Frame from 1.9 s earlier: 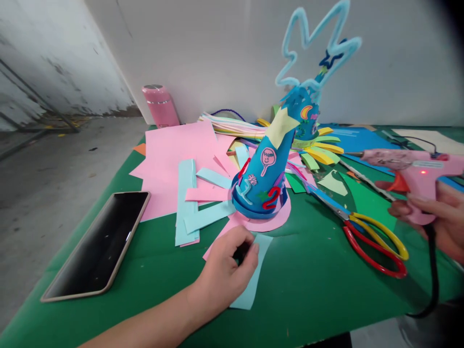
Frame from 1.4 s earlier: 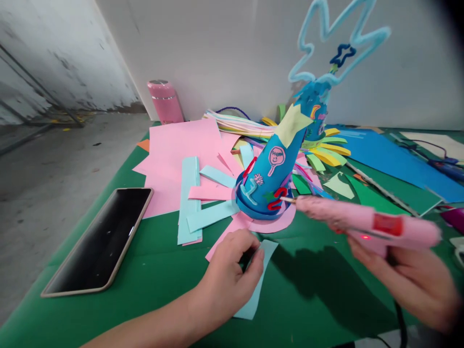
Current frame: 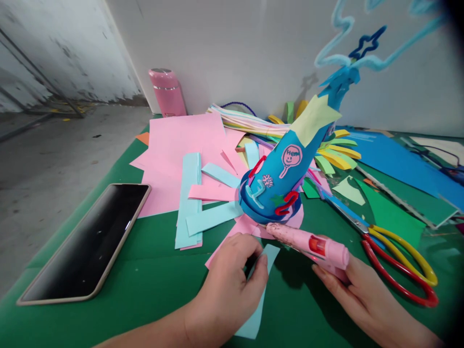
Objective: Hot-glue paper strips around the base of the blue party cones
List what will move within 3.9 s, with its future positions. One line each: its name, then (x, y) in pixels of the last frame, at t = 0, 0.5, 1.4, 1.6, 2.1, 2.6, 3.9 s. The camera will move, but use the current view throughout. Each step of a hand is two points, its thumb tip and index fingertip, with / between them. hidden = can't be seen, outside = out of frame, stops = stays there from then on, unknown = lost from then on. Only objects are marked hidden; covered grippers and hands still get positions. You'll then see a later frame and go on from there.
pink hot glue gun: (315, 247) (314, 246) (315, 246) (315, 246) (315, 246) (317, 246) (328, 249)
right hand: (320, 273)/(308, 244) (319, 272)/(309, 244) (320, 273)/(309, 244) (321, 272)/(309, 243) (320, 271)/(310, 245) (321, 272)/(310, 243) (332, 275)/(324, 255)

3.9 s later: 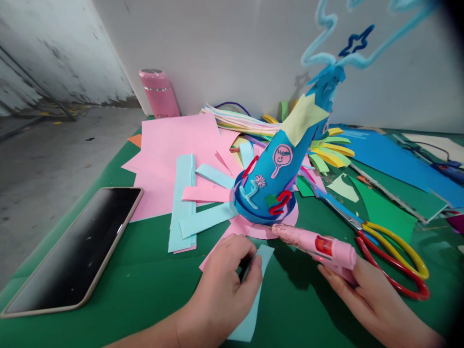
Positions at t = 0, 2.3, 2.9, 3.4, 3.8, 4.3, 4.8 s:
pink hot glue gun: (320, 248) (376, 209) stops
short light blue paper strip: (253, 296) (254, 292) (255, 276) (264, 283) (256, 266) stops
left hand: (255, 256)/(253, 273) (256, 256)/(253, 270) (260, 245)/(254, 256) (240, 232)/(251, 234) (240, 236)/(251, 237) (242, 242)/(255, 236) (244, 244)/(256, 237)

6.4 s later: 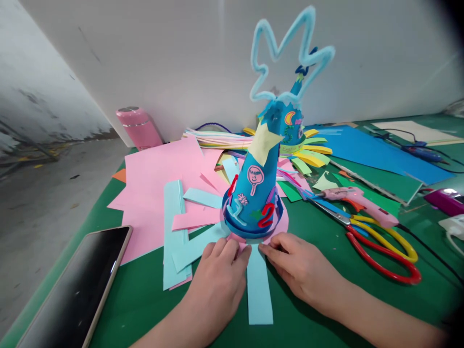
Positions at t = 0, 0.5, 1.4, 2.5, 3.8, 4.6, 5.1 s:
right hand: (273, 259)/(258, 251) (273, 257)/(261, 253) (272, 259)/(256, 248) (272, 259)/(256, 246) (273, 258)/(259, 247) (270, 263)/(252, 243) (272, 262)/(253, 244)

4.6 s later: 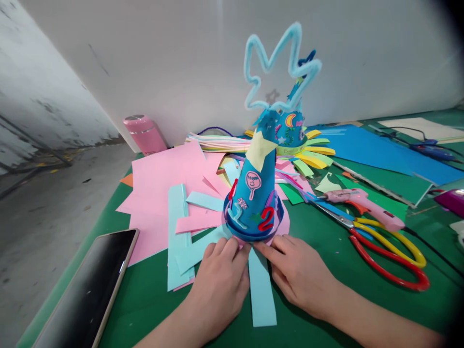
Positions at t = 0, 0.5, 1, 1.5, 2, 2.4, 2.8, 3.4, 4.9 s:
left hand: (241, 266)/(252, 248) (238, 266)/(253, 247) (237, 264)/(254, 247) (238, 264)/(253, 245) (237, 267)/(253, 248) (238, 265)/(254, 247) (239, 265)/(253, 248) (239, 265)/(255, 246) (215, 252)/(227, 247)
right hand: (271, 266)/(253, 246) (273, 265)/(255, 247) (276, 264)/(258, 247) (273, 265)/(255, 247) (275, 265)/(257, 251) (276, 263)/(261, 252) (275, 265)/(258, 250) (276, 264)/(258, 251) (315, 216)/(317, 199)

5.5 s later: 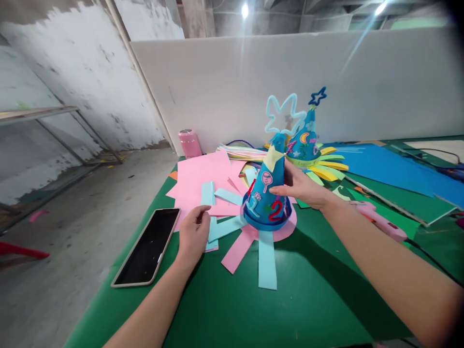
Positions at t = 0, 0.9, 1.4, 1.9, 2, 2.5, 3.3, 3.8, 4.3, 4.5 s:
blue party cone with light blue star: (270, 188) (289, 136) (265, 189) stops
short light blue paper strip: (267, 260) (230, 215) (230, 236) (228, 234) (228, 233) stops
left hand: (209, 213)/(212, 209) (184, 206)/(188, 201) (191, 207)/(194, 201) (205, 212)/(205, 204) (206, 212)/(206, 205) (207, 213)/(208, 206) (221, 221)/(225, 220) (220, 221)/(223, 221) (207, 215)/(204, 212) (210, 215)/(208, 208)
right hand: (271, 189)/(267, 160) (279, 150)/(296, 113) (258, 186)/(270, 158) (259, 185)/(273, 156) (259, 184)/(274, 156) (337, 154)/(348, 135) (344, 190)/(350, 179) (330, 187)/(335, 176) (281, 235)/(276, 227) (276, 256)/(267, 249)

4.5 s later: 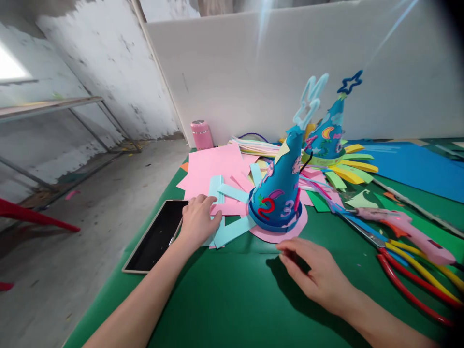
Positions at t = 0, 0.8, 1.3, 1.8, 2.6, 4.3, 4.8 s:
long light blue paper strip: (217, 205) (212, 206) (213, 203) (208, 204) hidden (205, 209) (206, 211)
left hand: (218, 210)/(217, 203) (214, 217)/(209, 203) (223, 217)/(213, 195) (209, 217)/(205, 198) unknown
right hand: (287, 262)/(278, 254) (280, 280)/(270, 279) (279, 281)/(269, 279) (278, 281)/(269, 280) (279, 280)/(270, 280) (197, 234)/(195, 219) (249, 253)/(242, 265)

